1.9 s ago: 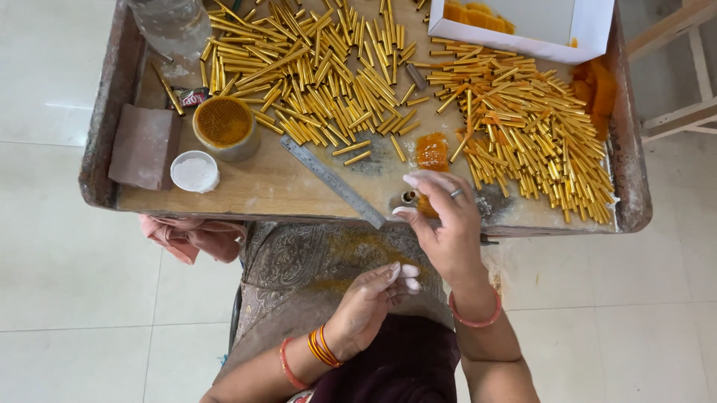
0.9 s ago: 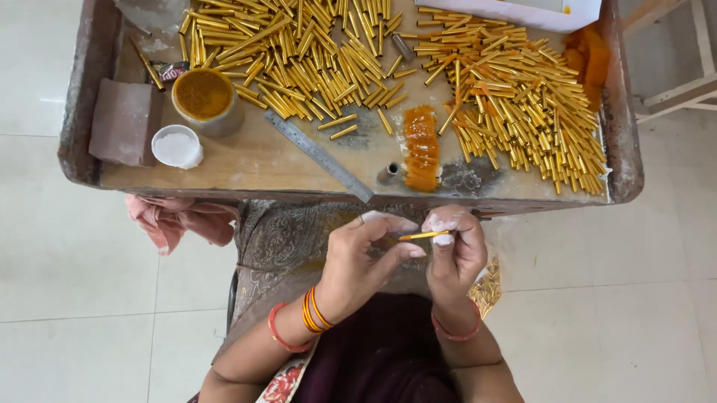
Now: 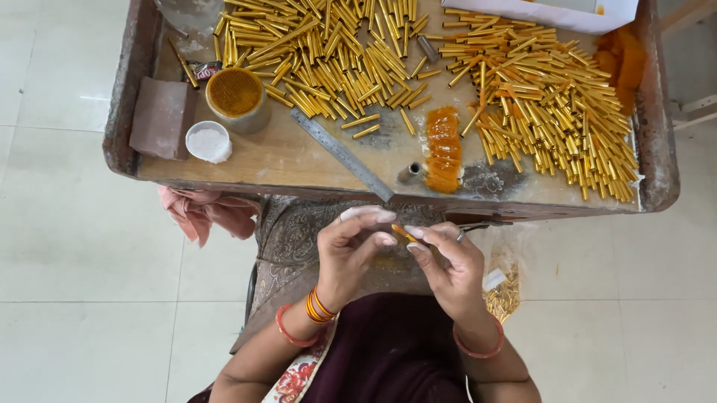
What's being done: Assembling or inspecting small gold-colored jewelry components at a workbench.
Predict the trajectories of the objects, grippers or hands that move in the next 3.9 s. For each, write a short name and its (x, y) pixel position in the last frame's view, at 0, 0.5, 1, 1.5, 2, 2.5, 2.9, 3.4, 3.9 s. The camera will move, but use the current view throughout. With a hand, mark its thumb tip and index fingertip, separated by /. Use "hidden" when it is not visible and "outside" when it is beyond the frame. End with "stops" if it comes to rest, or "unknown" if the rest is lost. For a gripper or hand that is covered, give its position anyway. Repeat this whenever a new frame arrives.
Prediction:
gold tube with orange tip: (407, 235) (397, 228) (395, 209) (391, 204) (390, 203) (390, 203) (395, 211) (402, 229) hidden
left hand: (391, 237)/(389, 216) (382, 219)/(387, 211) (369, 213)/(353, 179) (370, 208)/(352, 178) (370, 207)/(351, 180) (372, 207)/(354, 178) (365, 214)/(351, 183) (388, 221)/(390, 219) (368, 148)/(364, 139)
right hand: (412, 247)/(416, 230) (406, 238)/(406, 223) (401, 222)/(403, 206) (398, 216)/(396, 199) (398, 217)/(397, 200) (396, 216)/(396, 199) (402, 223)/(403, 207) (409, 242)/(408, 224) (503, 164)/(511, 152)

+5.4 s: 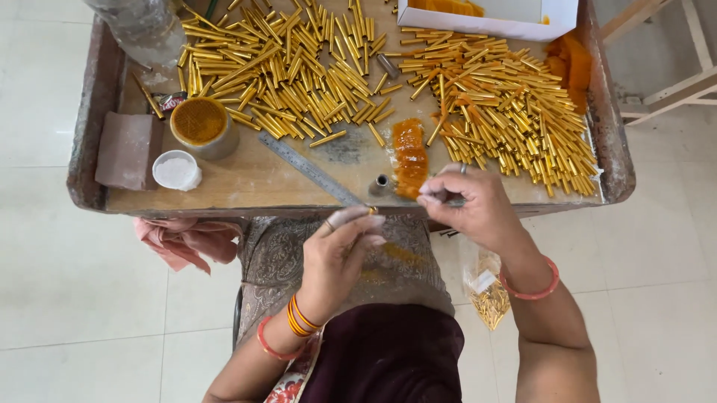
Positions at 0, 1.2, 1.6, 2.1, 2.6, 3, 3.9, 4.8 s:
small gold tube: (369, 212) (379, 244) (386, 244) (379, 239) (381, 235) (399, 199) (392, 237) (396, 245)
left hand: (371, 236)/(383, 223) (367, 246)/(368, 231) (373, 247)/(374, 238) (369, 243)/(369, 237) (370, 237)/(368, 231) (357, 241)/(361, 230) (392, 254)/(396, 244) (396, 255)/(400, 246)
right hand: (422, 203)/(426, 193) (414, 240)/(412, 237) (403, 242)/(403, 235) (387, 244)/(391, 229) (382, 236)/(385, 217) (403, 195)/(406, 190) (407, 248)/(415, 241) (403, 239)/(403, 238)

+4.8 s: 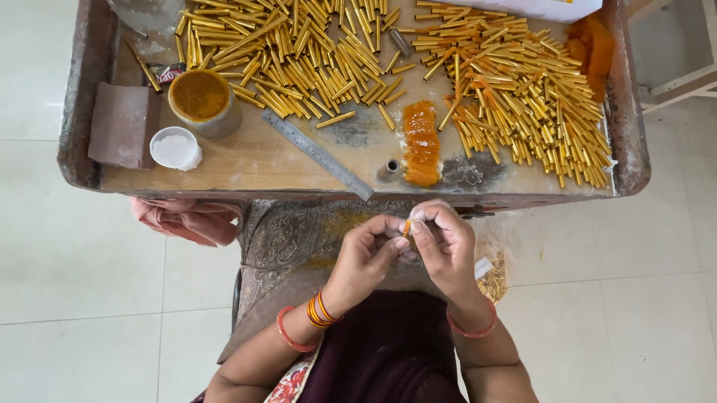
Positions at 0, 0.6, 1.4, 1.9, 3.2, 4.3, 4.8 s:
small gold tube: (406, 229) (399, 240) (416, 229) (475, 184) (411, 182) hidden hidden
left hand: (405, 240)/(410, 231) (400, 241)/(410, 230) (401, 232)/(401, 220) (421, 233)/(419, 196) (351, 128)/(347, 120) (369, 160)/(369, 150) (374, 231)/(399, 237)
right hand: (414, 224)/(414, 222) (436, 206)/(438, 207) (427, 231)/(432, 220) (466, 182)/(476, 176) (398, 184)/(408, 164) (390, 184)/(406, 167) (391, 192)/(405, 157)

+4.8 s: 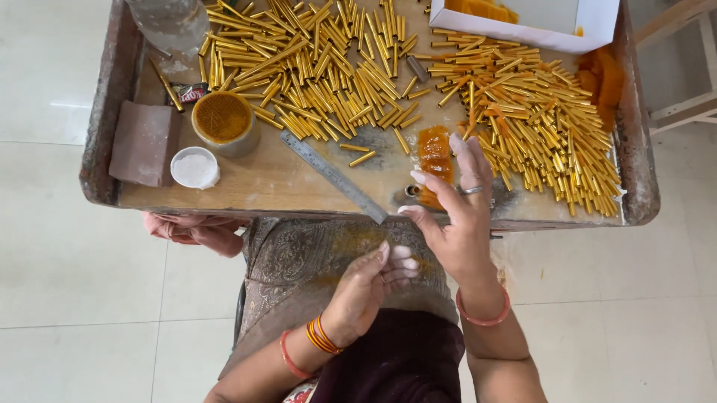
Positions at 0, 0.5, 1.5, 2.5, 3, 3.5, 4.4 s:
small gold tube: hidden (392, 277) (411, 258) (394, 241) (399, 228) (393, 228) hidden
left hand: (382, 245)/(406, 252) (412, 249)/(427, 253) (409, 272)/(408, 250) (343, 231)/(341, 217) (372, 233)/(355, 209) (373, 232)/(354, 209) (368, 193)/(370, 177)
right hand: (402, 209)/(417, 175) (408, 271)/(411, 264) (430, 267)/(439, 263) (401, 250)/(403, 236) (408, 244)/(409, 228) (402, 243)/(401, 225) (486, 169)/(507, 152)

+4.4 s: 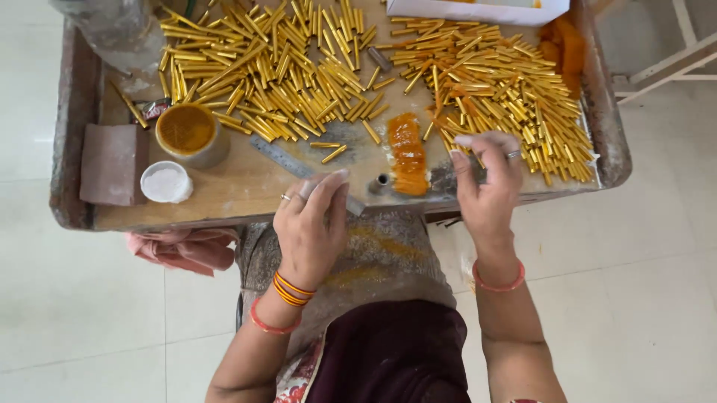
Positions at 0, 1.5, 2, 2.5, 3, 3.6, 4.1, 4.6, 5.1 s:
small gold tube: (334, 153) (425, 247) (393, 251) (401, 274) (402, 264) (395, 274) (390, 271) (383, 257) (405, 219)
small orange resin strip: hidden hidden (413, 259) (410, 289) (416, 279) (427, 266) (403, 268) hidden hidden
left hand: (340, 190)/(339, 173) (415, 255)/(412, 207) (394, 280)/(391, 248) (394, 275)/(397, 275) (397, 272)/(407, 269) (386, 272)/(387, 267) (386, 269)/(387, 262) (383, 259)/(374, 254) (372, 252)/(366, 238)
right hand: (454, 154)/(471, 135) (431, 174)/(437, 164) (428, 265)/(423, 257) (417, 325)/(416, 278) (416, 280)/(421, 281) (425, 263)/(425, 261) (406, 263)/(407, 258) (388, 257)/(392, 242) (406, 210)/(413, 203)

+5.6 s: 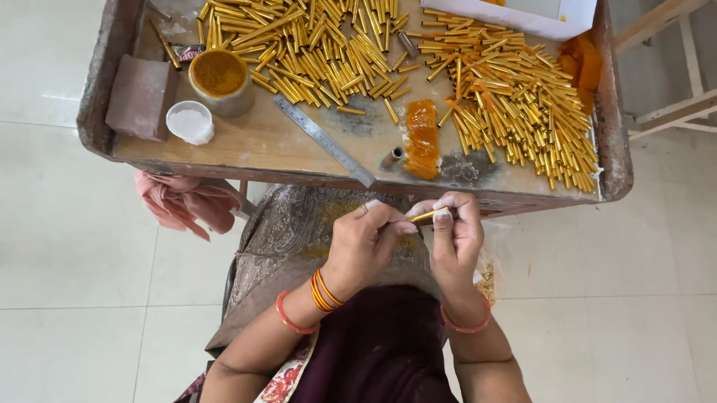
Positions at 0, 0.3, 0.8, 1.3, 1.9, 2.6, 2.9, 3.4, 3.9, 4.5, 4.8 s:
small gold tube: (351, 111) (351, 111) (351, 111) (351, 111) (358, 122) (366, 135) (365, 135) stops
small gold tube: (428, 215) (419, 212) (422, 172) (422, 170) (418, 160) (414, 148) hidden hidden hidden (424, 224) (435, 226)
left hand: (407, 227)/(402, 222) (404, 225)/(398, 214) (397, 213)/(391, 176) (397, 223)/(391, 191) (369, 124)/(369, 109) (368, 136)/(362, 129) (369, 142)/(364, 133) (379, 204)/(389, 206) (379, 225)/(400, 232) (405, 210)/(417, 201) (419, 247)/(406, 218)
right hand: (441, 208)/(440, 206) (431, 208)/(433, 205) (413, 169)/(419, 162) (436, 171)/(442, 162) (395, 168)/(427, 123) (395, 153)/(410, 137) (394, 159)/(410, 141) (395, 158)/(414, 143) (393, 159)/(407, 133) (433, 221)/(432, 217) (453, 226)/(449, 219)

